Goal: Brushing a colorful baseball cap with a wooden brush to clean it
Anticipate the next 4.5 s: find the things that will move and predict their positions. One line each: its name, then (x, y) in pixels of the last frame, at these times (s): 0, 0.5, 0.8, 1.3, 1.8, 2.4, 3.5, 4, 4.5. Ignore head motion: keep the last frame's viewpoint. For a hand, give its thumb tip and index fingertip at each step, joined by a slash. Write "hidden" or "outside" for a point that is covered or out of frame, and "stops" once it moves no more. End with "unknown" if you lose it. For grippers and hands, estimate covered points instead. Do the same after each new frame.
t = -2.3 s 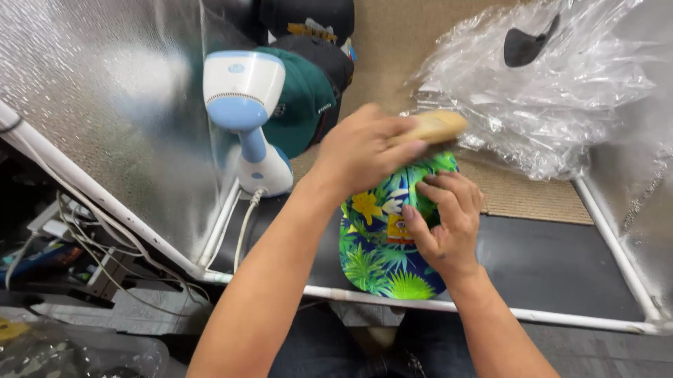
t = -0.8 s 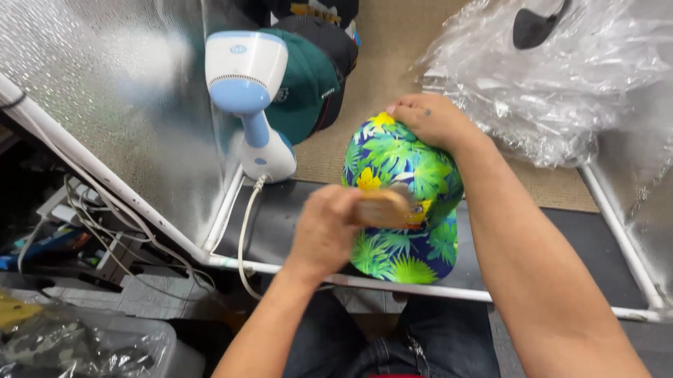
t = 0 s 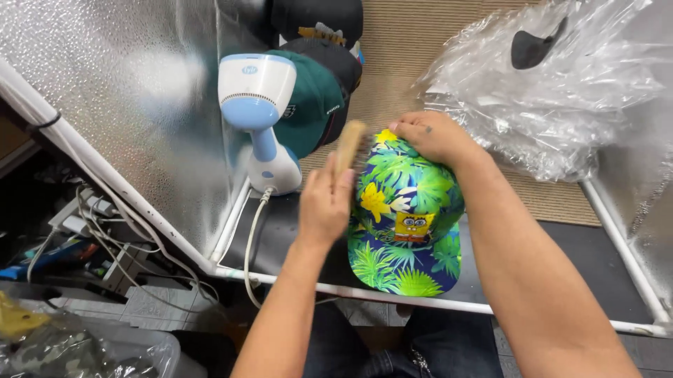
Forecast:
wooden brush: (347, 158) (423, 165) (477, 111) (441, 132) (437, 111) (447, 117) (450, 120) (453, 122) (475, 170)
left hand: (346, 173)/(332, 155) (413, 190)/(411, 145) (418, 162)/(374, 128) (417, 166)/(374, 142) (415, 164)/(366, 137) (410, 157)/(361, 132) (409, 158)/(367, 136) (410, 157)/(367, 136) (409, 145)/(370, 134)
right hand: (393, 127)/(389, 132) (427, 194)/(437, 157) (484, 134)/(488, 113) (448, 129)/(452, 128) (439, 112)/(439, 107) (451, 111)/(451, 107) (458, 119)/(460, 118) (463, 122)/(461, 120) (482, 167)/(480, 158)

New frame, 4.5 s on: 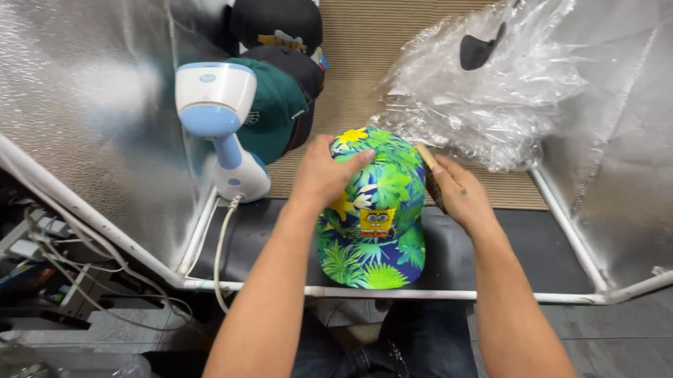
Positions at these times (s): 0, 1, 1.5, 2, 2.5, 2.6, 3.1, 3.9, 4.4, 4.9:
wooden brush: (432, 170) (417, 169) (434, 194) (439, 161) (384, 257) (391, 251) (440, 226) (393, 220) (399, 240) (421, 160)
left hand: (368, 149)/(333, 140) (349, 135)/(353, 135) (347, 133)/(353, 134) (346, 135)/(351, 134) (347, 135)/(352, 137) (348, 134)/(353, 134) (348, 135)/(352, 135) (349, 138)/(353, 135) stops
right hand: (437, 166)/(436, 158) (427, 184)/(433, 161) (423, 171)/(422, 175) (449, 186)/(448, 176) (404, 267)/(399, 248) (410, 257)/(401, 233) (465, 234)/(450, 210) (412, 236)/(411, 216) (415, 248)/(411, 226) (427, 182)/(439, 153)

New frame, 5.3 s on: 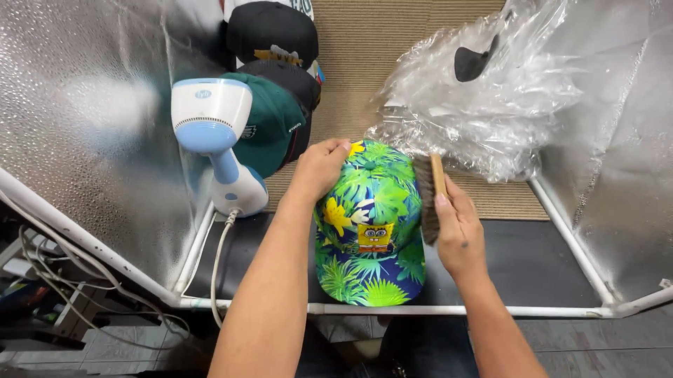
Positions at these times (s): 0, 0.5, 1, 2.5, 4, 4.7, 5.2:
wooden brush: (434, 192) (398, 161) (408, 147) (382, 140) (406, 169) (404, 137) (429, 198)
right hand: (442, 194)/(443, 175) (415, 174)/(414, 147) (412, 146)/(407, 144) (390, 134)/(387, 135) (408, 185)/(412, 154) (406, 141)/(406, 133) (411, 179)/(406, 175)

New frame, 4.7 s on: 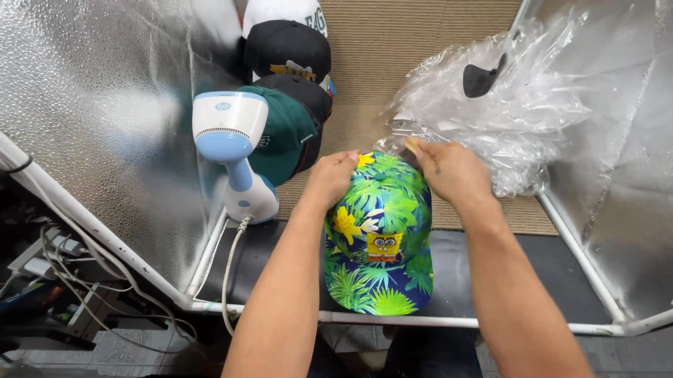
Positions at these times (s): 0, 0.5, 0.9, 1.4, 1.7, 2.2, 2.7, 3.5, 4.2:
wooden brush: (415, 150) (438, 210) (426, 181) (463, 206) (409, 263) (433, 228) (451, 199) (417, 165) (406, 162)
right hand: (417, 154)/(417, 146) (421, 191)/(416, 187) (434, 192)/(429, 168) (454, 224)/(479, 199) (424, 277)/(413, 271) (440, 249)/(445, 235) (447, 219)/(460, 197) (418, 184)/(420, 171) (414, 165)/(417, 150)

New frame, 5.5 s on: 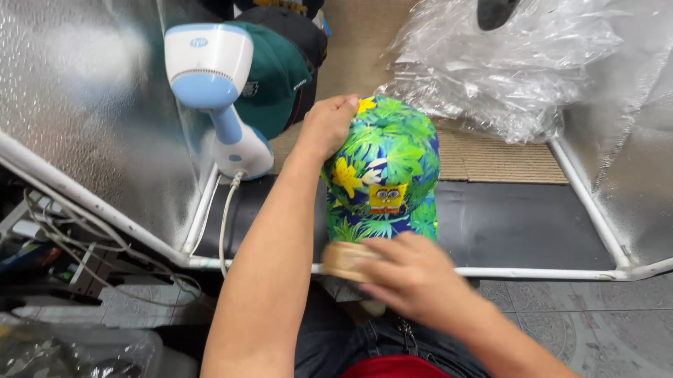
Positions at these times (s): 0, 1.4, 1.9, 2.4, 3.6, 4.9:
wooden brush: (357, 262) (368, 253) (368, 248) (382, 232) (397, 200) (427, 132)
right hand: (363, 284)/(363, 269) (374, 277)/(371, 259) (379, 266)/(370, 253) (394, 244)/(382, 238) (415, 224)/(399, 218) (433, 142)/(439, 122)

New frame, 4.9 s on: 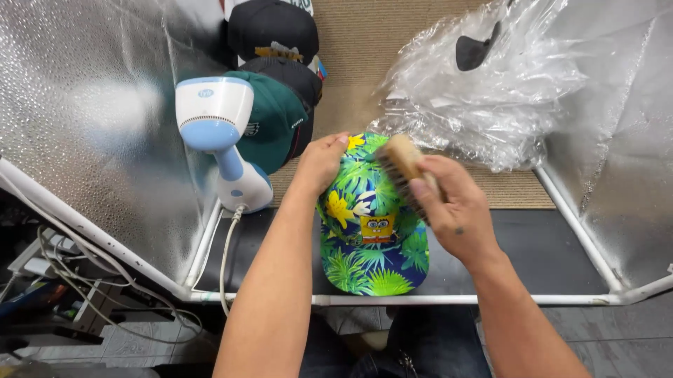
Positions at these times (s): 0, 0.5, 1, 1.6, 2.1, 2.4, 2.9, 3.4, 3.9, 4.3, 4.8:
wooden brush: (408, 171) (413, 145) (382, 139) (399, 135) (438, 183) (437, 192) (439, 171) (428, 215) (389, 257) (386, 203) (421, 154)
right hand: (414, 181)/(418, 163) (412, 141)/(413, 142) (391, 138)/(392, 136) (403, 135)/(404, 135) (443, 190)/(444, 173) (444, 193)/(444, 178) (440, 184)/(451, 164) (421, 239)/(446, 219) (396, 273)/(396, 266) (393, 232)/(389, 209) (420, 152)/(418, 147)

